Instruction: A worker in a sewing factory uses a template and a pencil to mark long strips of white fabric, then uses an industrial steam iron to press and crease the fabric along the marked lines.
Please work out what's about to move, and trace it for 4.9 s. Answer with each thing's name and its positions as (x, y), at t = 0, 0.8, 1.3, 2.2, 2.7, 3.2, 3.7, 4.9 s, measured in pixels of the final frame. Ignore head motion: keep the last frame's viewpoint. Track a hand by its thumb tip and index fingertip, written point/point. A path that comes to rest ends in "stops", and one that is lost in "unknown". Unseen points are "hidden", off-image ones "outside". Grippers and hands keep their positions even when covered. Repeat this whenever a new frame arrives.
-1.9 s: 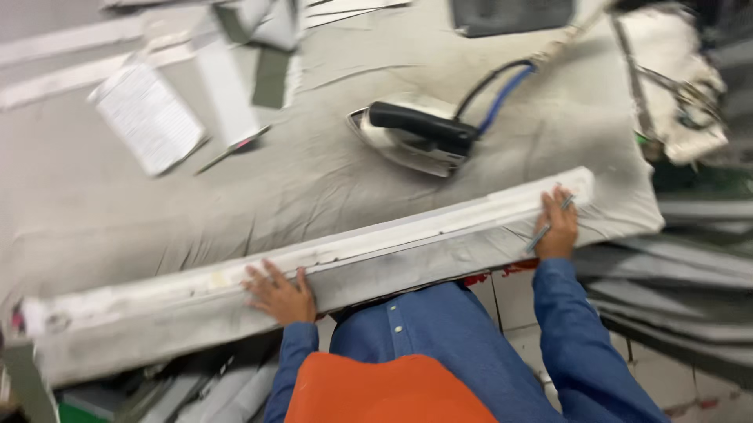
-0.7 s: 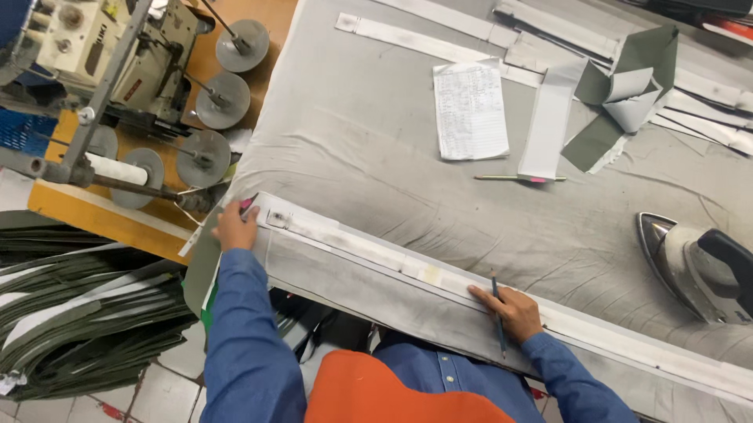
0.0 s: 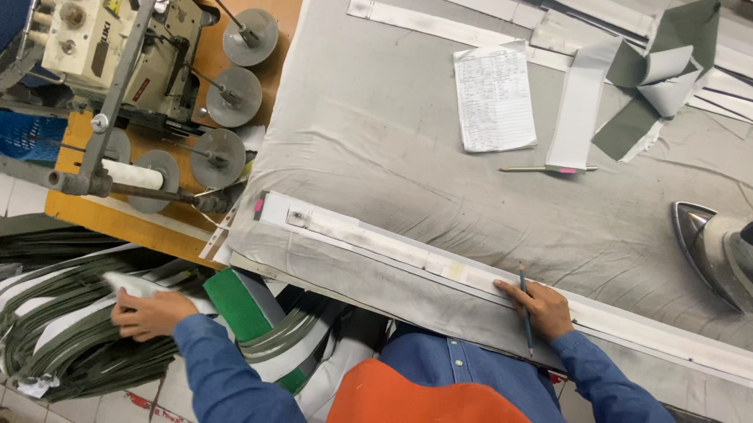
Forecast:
blue pencil: (526, 310) (281, 189) (329, 237) (460, 290) (578, 355) (593, 368) (611, 381) outside
left hand: (158, 309)/(126, 297) (343, 246)/(306, 226) (286, 252)/(287, 225) (414, 271)/(423, 257) (519, 310)/(532, 299) (518, 307)/(543, 303) (515, 313)/(538, 306) (690, 383)/(712, 367)
right hand: (517, 296)/(499, 288) (275, 216)/(286, 213) (307, 238)/(307, 235) (431, 282)/(433, 281) (546, 323)/(549, 321) (567, 332)/(569, 331) (588, 348)/(592, 349) outside

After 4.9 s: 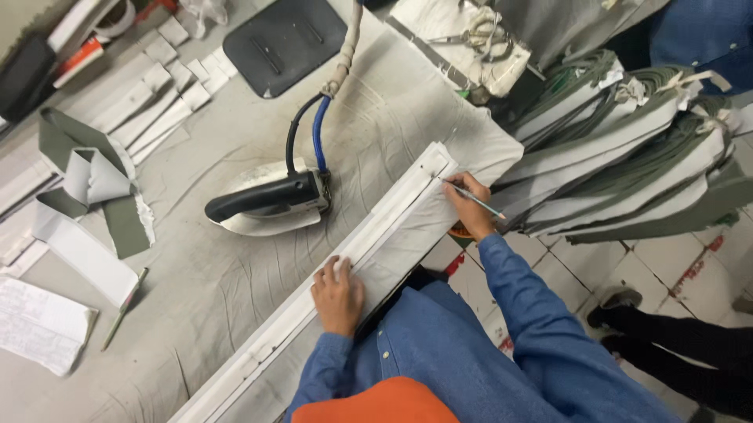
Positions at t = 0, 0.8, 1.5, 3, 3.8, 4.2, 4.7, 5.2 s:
blue pencil: (474, 199) (460, 178) (457, 160) (418, 135) (455, 142) (426, 168) (381, 219) (312, 299)
steam iron with black handle: (268, 202) (268, 202) (268, 202) (419, 145) (447, 143) (420, 164) (385, 199) (331, 257)
left hand: (356, 287)/(348, 265) (426, 190)/(432, 180) (434, 189)/(438, 171) (442, 184)/(444, 176) (411, 214)/(400, 197) (393, 235)/(380, 220) (347, 286)/(340, 270) (295, 343)/(285, 328)
right hand: (447, 192)/(447, 186) (429, 171)/(429, 169) (437, 155)/(429, 152) (397, 154)/(405, 135) (437, 170)/(424, 150) (412, 197)/(403, 175) (366, 248)/(363, 223) (299, 324)/(297, 298)

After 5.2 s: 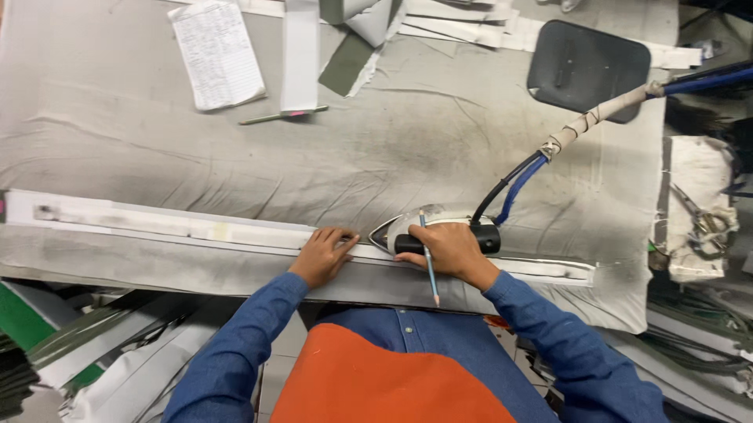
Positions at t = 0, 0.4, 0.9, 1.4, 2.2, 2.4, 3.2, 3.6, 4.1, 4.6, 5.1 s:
blue pencil: (428, 258) (318, 243) (134, 225) (24, 209) outside outside (274, 207) (57, 236) (114, 239) (250, 268) (389, 278)
steam iron with black handle: (435, 235) (340, 223) (185, 206) (92, 193) (6, 179) (8, 175) (447, 161) stops
left hand: (354, 262)/(359, 244) (260, 249)/(265, 233) (126, 233)/(129, 219) (42, 219)/(55, 206) outside (8, 239)/(11, 227) (48, 209)/(54, 211) (44, 212)/(43, 210) (86, 223)/(83, 224) (223, 252)/(233, 241) (350, 262)/(365, 250)
right hand: (402, 264)/(416, 244) (290, 250)/(312, 230) (104, 231)/(136, 211) outside/(32, 198) outside outside (257, 196)/(256, 177) (47, 240)/(45, 234) (108, 246)/(104, 237) (244, 270)/(242, 258) (380, 281)/(376, 269)

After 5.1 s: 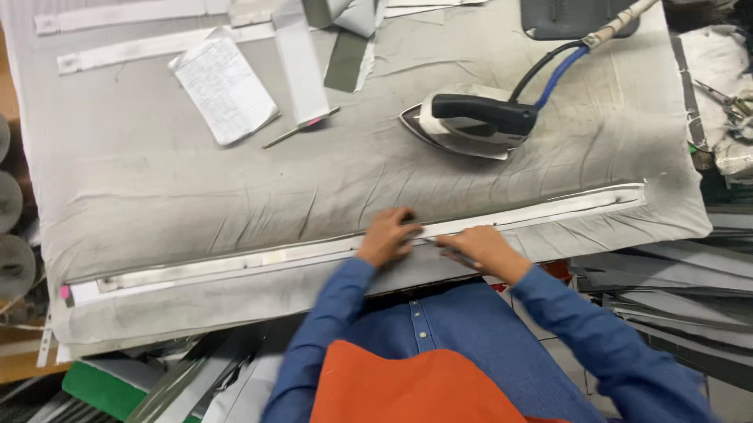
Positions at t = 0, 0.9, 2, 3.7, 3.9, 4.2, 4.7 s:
blue pencil: (453, 251) (615, 227) (416, 270) (432, 303) (370, 361) (531, 290) (648, 196)
long narrow white template with notches: (359, 243) (359, 243) (336, 291) (352, 201) stops
long white fabric strip with olive backing: (347, 253) (347, 253) (318, 277) hidden hidden hidden hidden
long white fabric strip with olive backing: hidden hidden hidden outside outside (314, 359) (411, 234)
left hand: (407, 250)/(419, 234) (545, 225)/(566, 208) (349, 287)/(340, 265) outside outside outside/(113, 365) (278, 265)/(260, 268)
right hand: (445, 256)/(437, 247) (604, 230)/(595, 222) (390, 273)/(393, 263) (405, 302)/(393, 294) (350, 407)/(307, 363) (484, 343)/(463, 326) (620, 207)/(630, 193)

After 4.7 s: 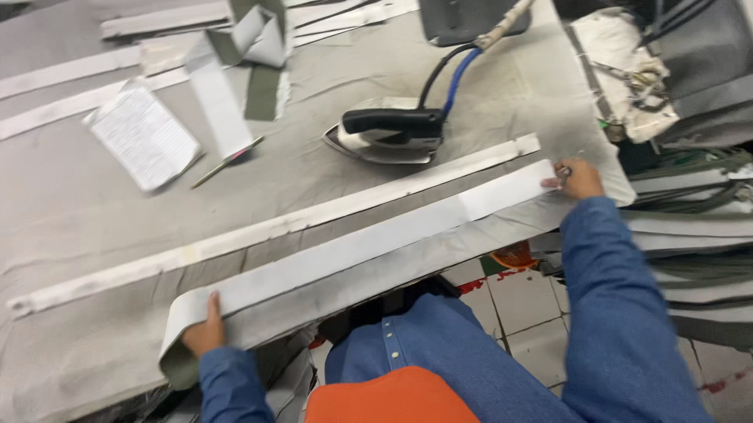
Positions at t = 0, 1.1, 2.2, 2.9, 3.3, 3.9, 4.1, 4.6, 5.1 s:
blue pencil: (565, 175) (558, 190) (529, 218) (577, 193) (552, 208) (550, 208) (548, 207) (319, 267) (313, 269)
long narrow white template with notches: (294, 221) (294, 221) (319, 265) (330, 256) (334, 256) (327, 255) (323, 258) (283, 268) (283, 268)
long white fabric strip with olive backing: (347, 247) (324, 258) (311, 255) (317, 251) (318, 254) (318, 254) (318, 254) (319, 269) (298, 268)
left hand: (216, 300)/(202, 306) (81, 345)/(68, 359) (260, 305)/(261, 286) (267, 298)/(271, 281) (269, 297)/(273, 280) (285, 282)/(234, 288) (270, 288)/(229, 292) (116, 349)/(89, 359) (78, 356)/(63, 361)
right hand: (543, 189)/(550, 175) (549, 197)/(553, 169) (523, 211)/(516, 198) (573, 186)/(571, 177) (554, 202)/(548, 184) (551, 202)/(544, 184) (542, 208)/(537, 189) (305, 268)/(289, 264) (303, 270)/(291, 270)

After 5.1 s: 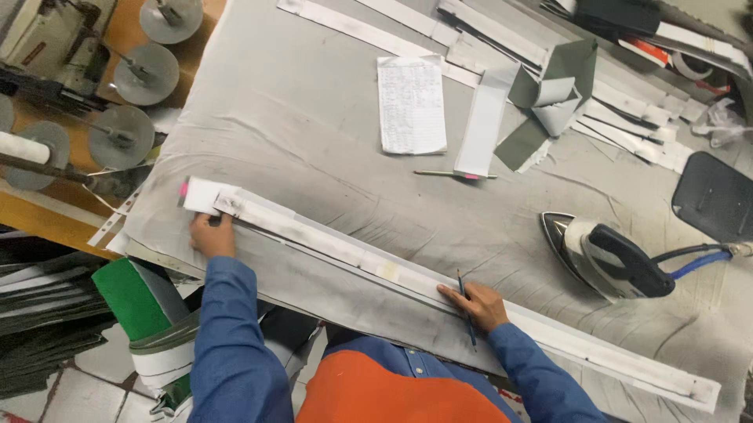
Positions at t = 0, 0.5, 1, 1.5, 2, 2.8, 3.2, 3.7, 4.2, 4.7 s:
blue pencil: (466, 310) (470, 306) (278, 173) (239, 180) (270, 230) (390, 298) (490, 352) (500, 366) (593, 417) outside
long white fabric strip with olive backing: (442, 294) (453, 291) (477, 299) stops
left hand: (228, 222)/(214, 216) (216, 207)/(200, 201) (285, 244)/(242, 217) (235, 233)/(230, 212) (222, 240)/(224, 215) (337, 267)/(348, 258) (420, 304)/(435, 294) (444, 310)/(465, 306) (454, 317)/(473, 312) (559, 362)/(578, 356)
right hand: (456, 304)/(443, 294) (468, 299)/(447, 290) (251, 197)/(260, 198) (225, 197)/(229, 191) (243, 229)/(246, 227) (362, 285)/(364, 283) (464, 323)/(464, 322) (482, 335)/(482, 337) (573, 380)/(573, 380) (665, 412)/(664, 410)

